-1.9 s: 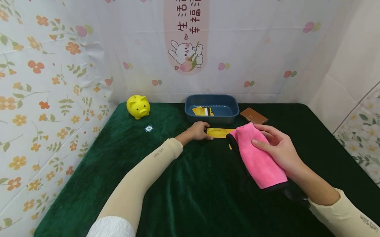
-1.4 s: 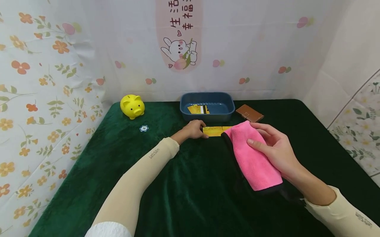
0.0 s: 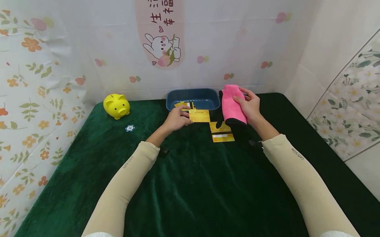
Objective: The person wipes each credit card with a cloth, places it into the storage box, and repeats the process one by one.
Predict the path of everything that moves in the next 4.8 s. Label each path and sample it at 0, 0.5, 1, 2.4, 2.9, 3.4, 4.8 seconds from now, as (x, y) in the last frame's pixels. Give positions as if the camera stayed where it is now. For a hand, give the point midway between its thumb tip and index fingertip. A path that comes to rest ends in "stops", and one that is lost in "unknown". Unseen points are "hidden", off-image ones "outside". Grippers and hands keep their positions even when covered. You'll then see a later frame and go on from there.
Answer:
pink cloth with black edging: (233, 105) (223, 103) (208, 101) (205, 103) (205, 103) (205, 104) (205, 98)
yellow credit card: (199, 116) (192, 113) (185, 111) (185, 107) (185, 106) (185, 107) (183, 101)
left hand: (194, 115) (186, 112) (180, 111) (181, 109) (181, 109) (181, 109) (178, 102)
right hand: (239, 91) (227, 90) (211, 89) (208, 91) (208, 92) (208, 92) (208, 84)

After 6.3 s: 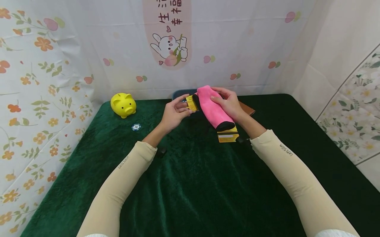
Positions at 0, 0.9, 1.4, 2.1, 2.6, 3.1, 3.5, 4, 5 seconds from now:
pink cloth with black edging: (213, 109) (207, 111) (208, 114) (208, 114) (210, 116) (211, 114) (213, 111) (221, 104) (229, 112)
yellow credit card: (192, 103) hidden hidden hidden (197, 92) (190, 96) (189, 98) (196, 103) (192, 98)
right hand: (213, 92) (204, 94) (203, 96) (203, 96) (204, 97) (206, 95) (209, 92) (221, 85) (230, 93)

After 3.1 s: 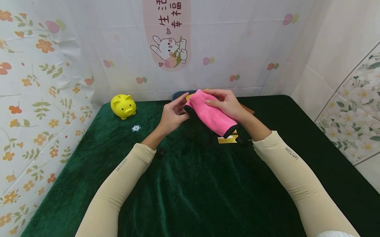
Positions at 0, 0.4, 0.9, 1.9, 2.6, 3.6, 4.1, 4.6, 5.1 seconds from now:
pink cloth with black edging: (210, 115) (213, 112) (220, 105) (229, 113) (228, 116) (226, 116) (228, 117) (244, 110) (229, 114)
yellow credit card: (190, 97) (189, 99) (196, 104) (192, 99) (196, 101) (195, 103) (196, 104) (198, 104) (200, 108)
right hand: (206, 96) (209, 93) (220, 87) (229, 94) (226, 96) (226, 97) (226, 97) (242, 90) (229, 93)

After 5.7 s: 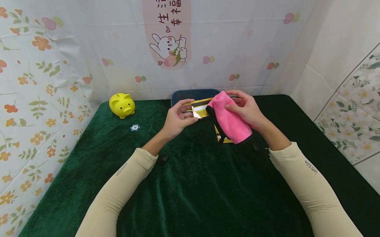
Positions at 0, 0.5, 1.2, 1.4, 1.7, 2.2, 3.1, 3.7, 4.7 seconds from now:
pink cloth with black edging: (230, 118) (230, 115) (222, 115) (221, 114) (220, 115) (221, 119) (224, 121) (231, 123) (219, 97)
right hand: (227, 99) (226, 95) (219, 95) (217, 95) (216, 96) (215, 100) (218, 103) (224, 105) (222, 84)

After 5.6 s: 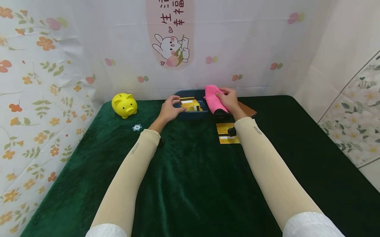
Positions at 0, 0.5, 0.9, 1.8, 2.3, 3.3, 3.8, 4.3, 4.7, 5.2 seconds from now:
pink cloth with black edging: (216, 101) (216, 101) (216, 102) (216, 103) (216, 102) (214, 102) (221, 96) (241, 92) (247, 108) (250, 126)
yellow credit card: (189, 103) (187, 104) (188, 105) (190, 107) (190, 106) (197, 104) stops
yellow credit card: (229, 140) (229, 140) (229, 140) (229, 140) (229, 140) (229, 140) (229, 140) (230, 138) (225, 139) (208, 130)
left hand: (185, 102) (183, 103) (184, 104) (185, 102) (186, 103) (215, 124) (224, 137) (223, 140) (220, 136) (205, 127)
right hand: (220, 90) (220, 90) (220, 91) (220, 91) (220, 91) (218, 90) (224, 85) (243, 78) (248, 92) (252, 108)

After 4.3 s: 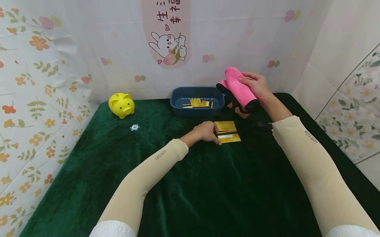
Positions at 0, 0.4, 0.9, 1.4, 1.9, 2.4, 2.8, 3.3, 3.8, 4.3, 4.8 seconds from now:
pink cloth with black edging: (239, 90) (245, 106) (248, 124) (246, 134) (244, 136) (246, 137) (243, 140) (242, 138) (240, 141) (243, 135) (239, 135)
yellow credit card: (229, 137) (224, 137) (207, 128) (209, 123) (215, 127) (213, 123) (213, 123) (213, 121) (214, 117) (213, 122) (211, 123)
left hand: (222, 138) (218, 134) (203, 126) (202, 122) (211, 122) (207, 123) (208, 122) (206, 123) (206, 122) (206, 124) (207, 125)
right hand: (241, 76) (246, 90) (250, 107) (247, 113) (243, 115) (244, 115) (243, 119) (243, 114) (241, 117) (245, 111) (239, 110)

